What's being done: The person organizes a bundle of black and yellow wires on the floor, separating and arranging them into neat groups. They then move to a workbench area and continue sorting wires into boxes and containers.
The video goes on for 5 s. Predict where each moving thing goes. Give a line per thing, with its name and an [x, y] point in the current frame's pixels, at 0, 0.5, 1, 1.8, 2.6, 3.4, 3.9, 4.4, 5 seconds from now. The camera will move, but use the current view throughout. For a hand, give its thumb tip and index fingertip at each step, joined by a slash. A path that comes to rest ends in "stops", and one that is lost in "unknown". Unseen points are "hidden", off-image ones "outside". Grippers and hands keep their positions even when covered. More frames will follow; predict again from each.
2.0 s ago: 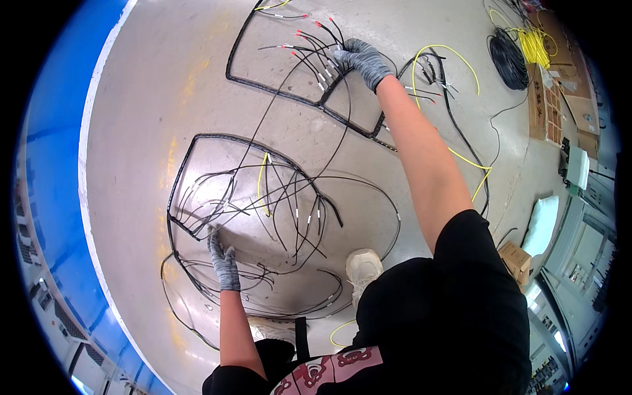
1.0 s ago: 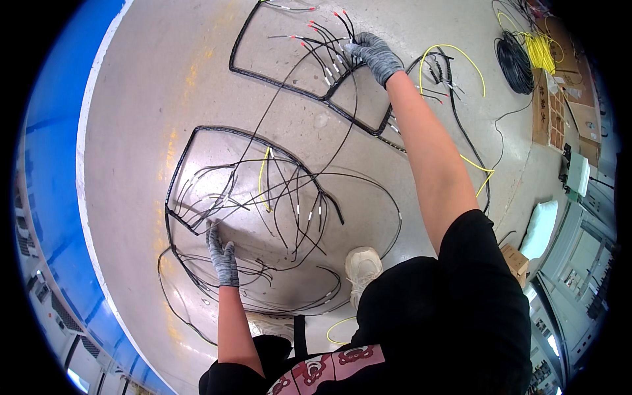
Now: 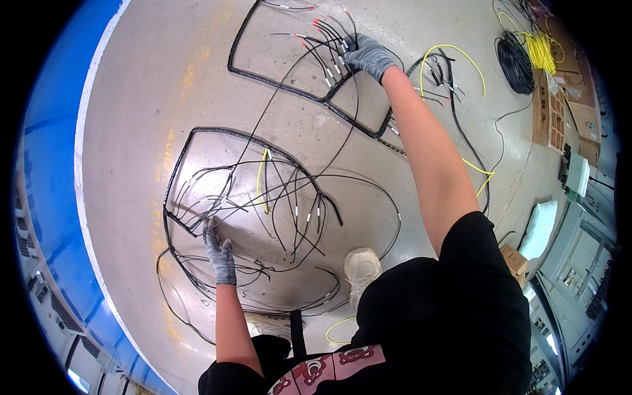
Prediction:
left hand: [231, 243]/[213, 221] [230, 245]/[213, 221] [230, 243]/[214, 220] [231, 244]/[214, 221] [229, 242]/[217, 215] outside outside outside [225, 371]/[231, 365]
right hand: [346, 56]/[348, 48] [348, 60]/[347, 49] [351, 59]/[346, 48] [365, 56]/[359, 45] [347, 266]/[343, 264] [365, 241]/[360, 241] [370, 125]/[365, 117] [258, 247]/[258, 242] [249, 250]/[250, 240]

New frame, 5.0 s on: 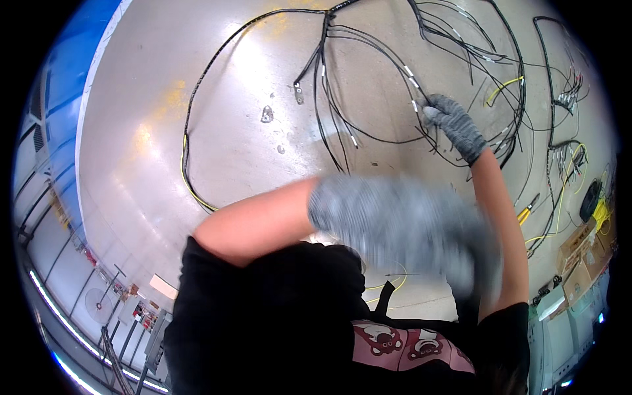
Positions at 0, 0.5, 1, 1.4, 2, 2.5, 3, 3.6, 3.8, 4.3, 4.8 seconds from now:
large black wire harness with white labels: [365, 74] [371, 66] [375, 72] [378, 77] [376, 117] [382, 100] [379, 102] [376, 104] [378, 108] [379, 123] [381, 115]
left hand: [455, 261]/[473, 248] [333, 80]/[334, 75] [346, 96]/[340, 90] [350, 105]/[345, 95] [357, 153]/[363, 144] [360, 153]/[364, 143] [358, 147]/[368, 143] [364, 154]/[369, 147] [365, 153]/[369, 145] [355, 151]/[358, 146] [352, 154]/[355, 138]
right hand: [427, 110]/[423, 103] [359, 85]/[357, 79] [352, 89]/[350, 86] [343, 87]/[348, 89] [405, 164]/[399, 156] [424, 178]/[416, 171] [422, 182]/[415, 176] [377, 170]/[376, 163] [375, 172]/[374, 167] [434, 212]/[432, 209] [450, 227]/[447, 223]

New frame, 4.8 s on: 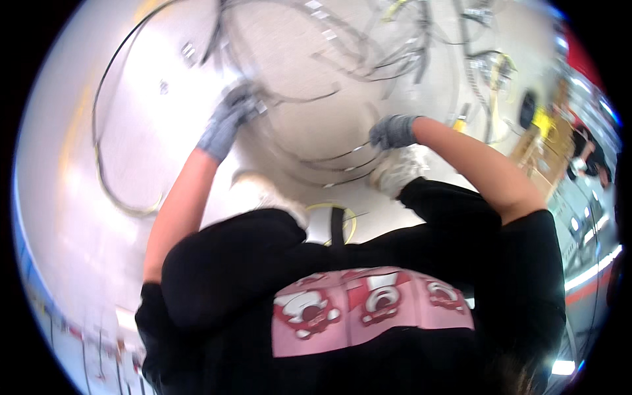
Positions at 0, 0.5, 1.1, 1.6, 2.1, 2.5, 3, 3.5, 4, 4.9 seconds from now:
large black wire harness with white labels: [276, 64] [277, 41] stops
black wire harness with red terminals: [478, 41] [478, 41] [466, 29] [463, 32] [457, 31] [463, 31] [468, 32] stops
left hand: [251, 102]/[252, 88] [208, 107]/[205, 95] [434, 169]/[446, 134] [426, 129]/[428, 105] [416, 120]/[420, 99] [417, 119]/[418, 98] unknown
right hand: [383, 149]/[378, 147] [454, 126]/[450, 121] [484, 88]/[484, 80] [478, 84]/[477, 84] [483, 80]/[479, 78] [493, 77]/[487, 75] [489, 73]/[488, 69] [484, 73]/[482, 68] [474, 69]/[472, 69] [472, 73]/[470, 77]

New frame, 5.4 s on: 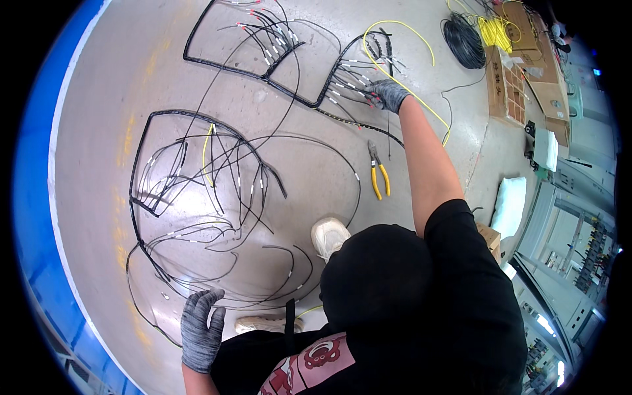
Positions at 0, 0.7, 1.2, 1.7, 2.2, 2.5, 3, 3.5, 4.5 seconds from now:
left hand: [222, 311]/[219, 295] [222, 309]/[219, 294] [223, 309]/[220, 294] [260, 380]/[259, 354] outside outside outside outside outside
right hand: [367, 90]/[367, 96] [368, 88]/[372, 97] [365, 87]/[370, 95] [372, 90]/[372, 94] [365, 89]/[368, 91] [389, 126]/[388, 117] [221, 360]/[214, 344] outside/[310, 390] outside

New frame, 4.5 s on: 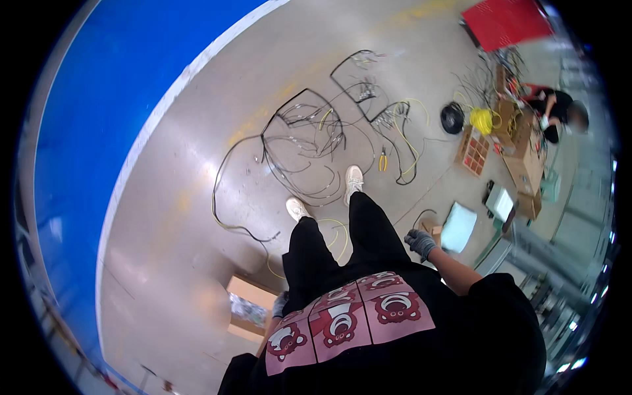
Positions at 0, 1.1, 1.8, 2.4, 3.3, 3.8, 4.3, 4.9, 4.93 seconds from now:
left hand: [289, 292]/[288, 290] [319, 226]/[316, 222] [596, 303]/[597, 301] unknown
right hand: [406, 242]/[407, 243] [426, 277]/[423, 277] [439, 283]/[434, 283] [453, 259]/[449, 260] [490, 247]/[486, 248] [503, 243]/[500, 244] [509, 238]/[506, 238] [516, 242]/[514, 241] [517, 241]/[515, 241]

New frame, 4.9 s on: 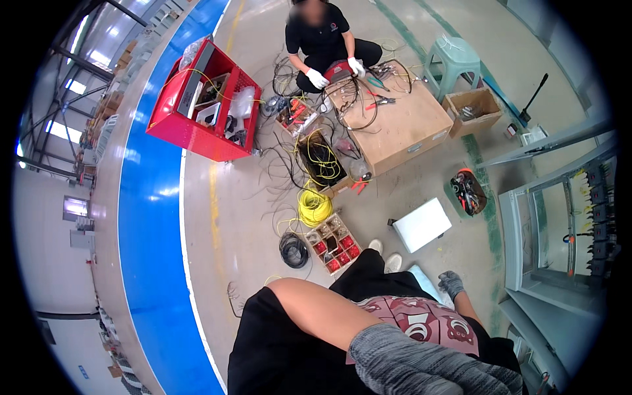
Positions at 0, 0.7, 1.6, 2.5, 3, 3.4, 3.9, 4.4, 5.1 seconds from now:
single black wire: hidden hidden hidden hidden hidden hidden hidden [326, 160] [325, 136]
left hand: outside [364, 114]/[391, 133] [324, 109]/[343, 115] [373, 89]/[384, 93] [357, 114]/[367, 117] [336, 151]/[345, 151] [351, 178]/[356, 180] [341, 189]/[344, 191] [334, 176]/[322, 175]
right hand: [441, 276]/[439, 277] [442, 260]/[440, 262] [428, 208]/[428, 211] [452, 150]/[451, 152] [432, 152]/[431, 154] [406, 158]/[406, 162] [351, 154]/[352, 153] [326, 161]/[328, 161] [322, 124]/[320, 127]

